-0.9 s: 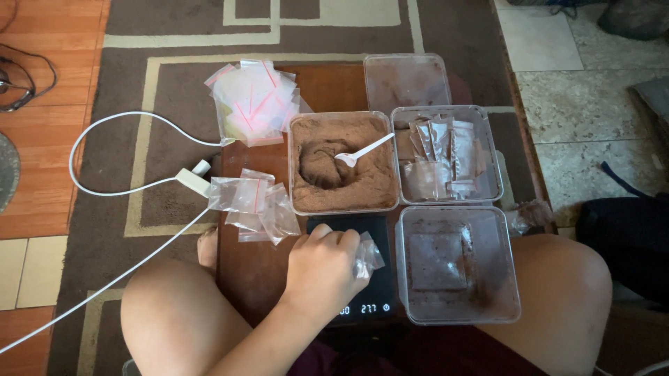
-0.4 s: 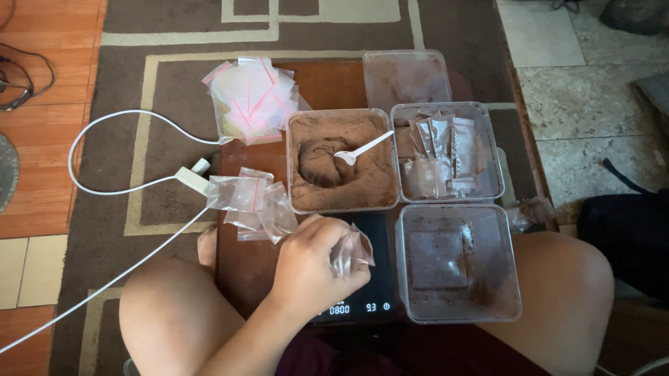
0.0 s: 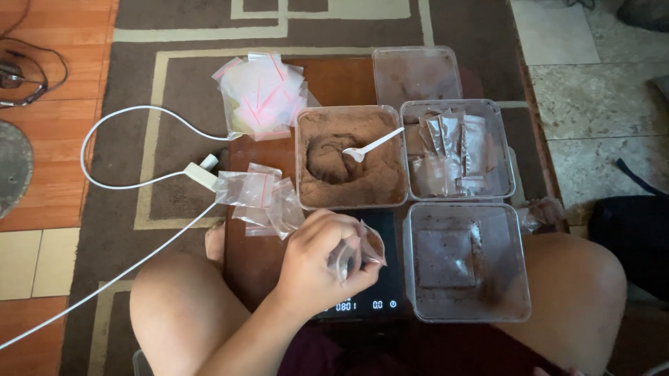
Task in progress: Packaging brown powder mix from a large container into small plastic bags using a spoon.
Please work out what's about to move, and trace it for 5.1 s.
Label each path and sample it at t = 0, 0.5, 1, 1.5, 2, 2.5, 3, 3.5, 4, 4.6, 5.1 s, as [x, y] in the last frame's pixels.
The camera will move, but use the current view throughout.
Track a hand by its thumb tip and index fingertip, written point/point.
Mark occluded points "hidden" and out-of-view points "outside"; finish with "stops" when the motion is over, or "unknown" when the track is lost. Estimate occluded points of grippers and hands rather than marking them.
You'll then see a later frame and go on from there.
small plastic bag of brown powder: [372, 247] [373, 258] [416, 250] [449, 210] [435, 211] stops
small plastic bag of brown powder: [344, 259] [337, 272] [337, 266] [340, 252] [338, 251] [351, 269] [373, 268] [389, 243] [394, 243] [391, 244] [398, 259]
left hand: [373, 261]/[350, 248] [380, 282]/[353, 263] [384, 280]/[358, 256] [380, 261]/[356, 246] [375, 257]/[358, 247] [376, 278]/[379, 276] [396, 293]/[394, 229] [386, 266]/[385, 241] [385, 261]/[390, 245] [371, 249]/[367, 207] [382, 265]/[375, 224]

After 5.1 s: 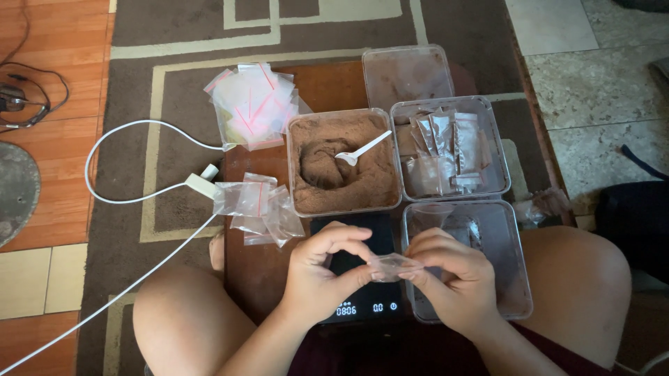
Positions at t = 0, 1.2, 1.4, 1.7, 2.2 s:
small plastic bag of brown powder: [393, 267] [404, 246] [405, 247] [402, 250] [397, 262]
left hand: [377, 274]/[367, 234] [346, 242]/[347, 218] [332, 238]/[345, 249] [314, 247]/[354, 209] [380, 272]/[374, 265]
right hand: [404, 276]/[404, 270] [426, 256]/[422, 247] [426, 257]/[422, 248] [424, 257]/[419, 250] [410, 267]/[405, 257]

